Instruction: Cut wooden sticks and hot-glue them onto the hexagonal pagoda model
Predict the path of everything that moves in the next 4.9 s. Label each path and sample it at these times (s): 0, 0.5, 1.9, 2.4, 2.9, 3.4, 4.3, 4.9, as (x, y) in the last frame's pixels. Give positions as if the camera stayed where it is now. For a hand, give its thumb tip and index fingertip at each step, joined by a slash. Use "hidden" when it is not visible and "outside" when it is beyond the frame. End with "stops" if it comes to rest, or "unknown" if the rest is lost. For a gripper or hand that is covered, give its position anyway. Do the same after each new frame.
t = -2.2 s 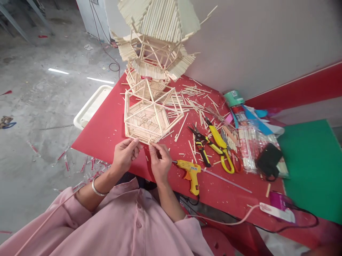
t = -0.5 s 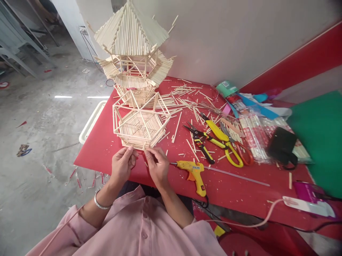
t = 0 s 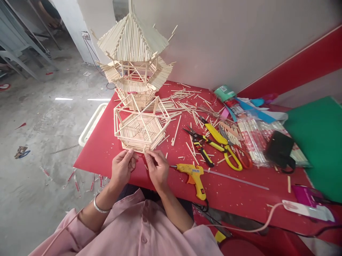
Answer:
left hand: (133, 149)/(136, 158) (135, 154)/(135, 160) (135, 151)/(135, 161) (135, 149)/(135, 158) (135, 149)/(134, 158) (135, 149)/(134, 158) (130, 148)/(133, 157) (123, 148)/(125, 147)
right hand: (147, 154)/(144, 153) (145, 158)/(144, 156) (149, 168)/(148, 165) (148, 163)/(145, 160) (145, 166)/(145, 165) (143, 165)/(145, 168) (146, 155)/(145, 154) (146, 155)/(145, 153)

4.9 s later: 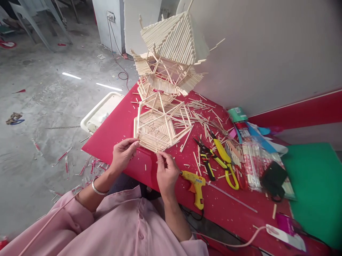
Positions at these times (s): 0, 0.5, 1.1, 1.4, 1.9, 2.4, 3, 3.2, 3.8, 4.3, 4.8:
right hand: (159, 155)/(157, 153) (158, 160)/(158, 160) (157, 161)/(159, 164) (155, 156)/(158, 159) (156, 172)/(155, 171) (160, 161)/(159, 158) (162, 156)/(161, 153) (162, 159)/(160, 159) (163, 157)/(163, 156) (157, 167)/(158, 168) (158, 167)/(162, 162)

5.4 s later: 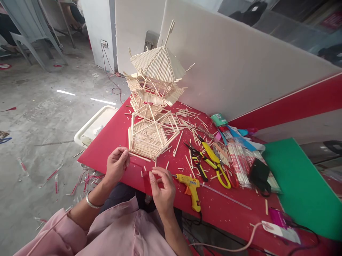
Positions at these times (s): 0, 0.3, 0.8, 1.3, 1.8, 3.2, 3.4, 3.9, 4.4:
thin wooden stick: (139, 156) (153, 183) (150, 176) (150, 173) (145, 173) (146, 168) (147, 166) (149, 171) (146, 169)
left hand: (128, 151)/(128, 154) (147, 165)/(145, 171) (143, 161)/(139, 168) (142, 161)/(138, 166) (137, 161)/(138, 162) (144, 160)/(142, 170) (144, 162)/(140, 173) (142, 167)/(144, 170) (139, 166)/(142, 168)
right hand: (153, 174)/(151, 172) (155, 177)/(149, 166) (211, 183)/(202, 187) (294, 217)/(276, 217) (150, 180)/(149, 172) (149, 172)/(148, 171) (154, 170)/(151, 169) (157, 170)/(154, 167) (151, 176)/(152, 178)

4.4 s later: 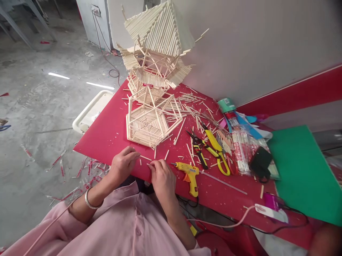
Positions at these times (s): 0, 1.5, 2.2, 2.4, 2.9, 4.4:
thin wooden stick: (145, 158) (152, 162) (153, 156) (150, 159) (143, 160) (149, 146)
left hand: (137, 155)/(141, 157) (152, 161)/(150, 165) (152, 158)/(150, 159) (152, 156)/(150, 161) (146, 150)/(142, 154) (147, 143)/(147, 145)
right hand: (150, 164)/(151, 166) (158, 161)/(153, 160) (159, 159)/(156, 157) (153, 161)/(150, 158) (149, 162)/(147, 164) (153, 149)/(151, 146)

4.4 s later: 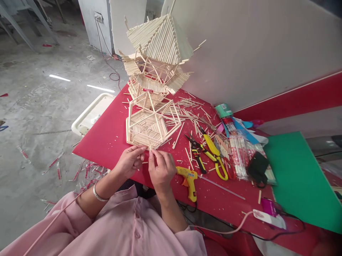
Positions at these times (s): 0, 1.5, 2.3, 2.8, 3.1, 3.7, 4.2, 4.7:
thin wooden stick: (148, 149) (149, 151) (148, 149) (147, 150) (148, 149) (146, 163) (144, 163) (148, 152)
left hand: (147, 147)/(146, 148) (150, 145)/(147, 148) (149, 147)/(144, 151) (148, 148)/(143, 155) (147, 149)/(145, 150) (149, 152)/(146, 157) stops
right hand: (152, 153)/(151, 150) (151, 154)/(151, 149) (151, 152)/(150, 149) (150, 152)/(151, 150) (152, 151)/(151, 149) (175, 153)/(172, 152) (171, 144)/(169, 147) (149, 154)/(148, 155)

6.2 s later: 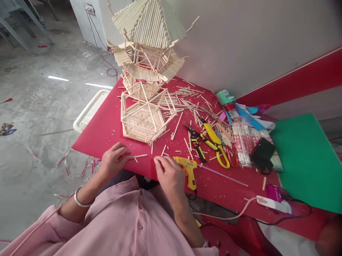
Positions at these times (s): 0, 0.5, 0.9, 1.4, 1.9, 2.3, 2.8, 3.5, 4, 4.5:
thin wooden stick: (138, 156) (139, 157) (136, 146) (141, 141) stops
left hand: (132, 154)/(131, 155) (129, 153)/(131, 157) (133, 145)/(131, 143) (138, 137)/(137, 146) stops
right hand: (158, 158)/(156, 158) (146, 158)/(144, 153) (147, 151)/(145, 149) (148, 144)/(147, 142) (148, 144)/(147, 141) (149, 144)/(147, 141) (149, 143)/(147, 143) (153, 145)/(151, 142) (197, 168)/(197, 167) (189, 173)/(191, 169)

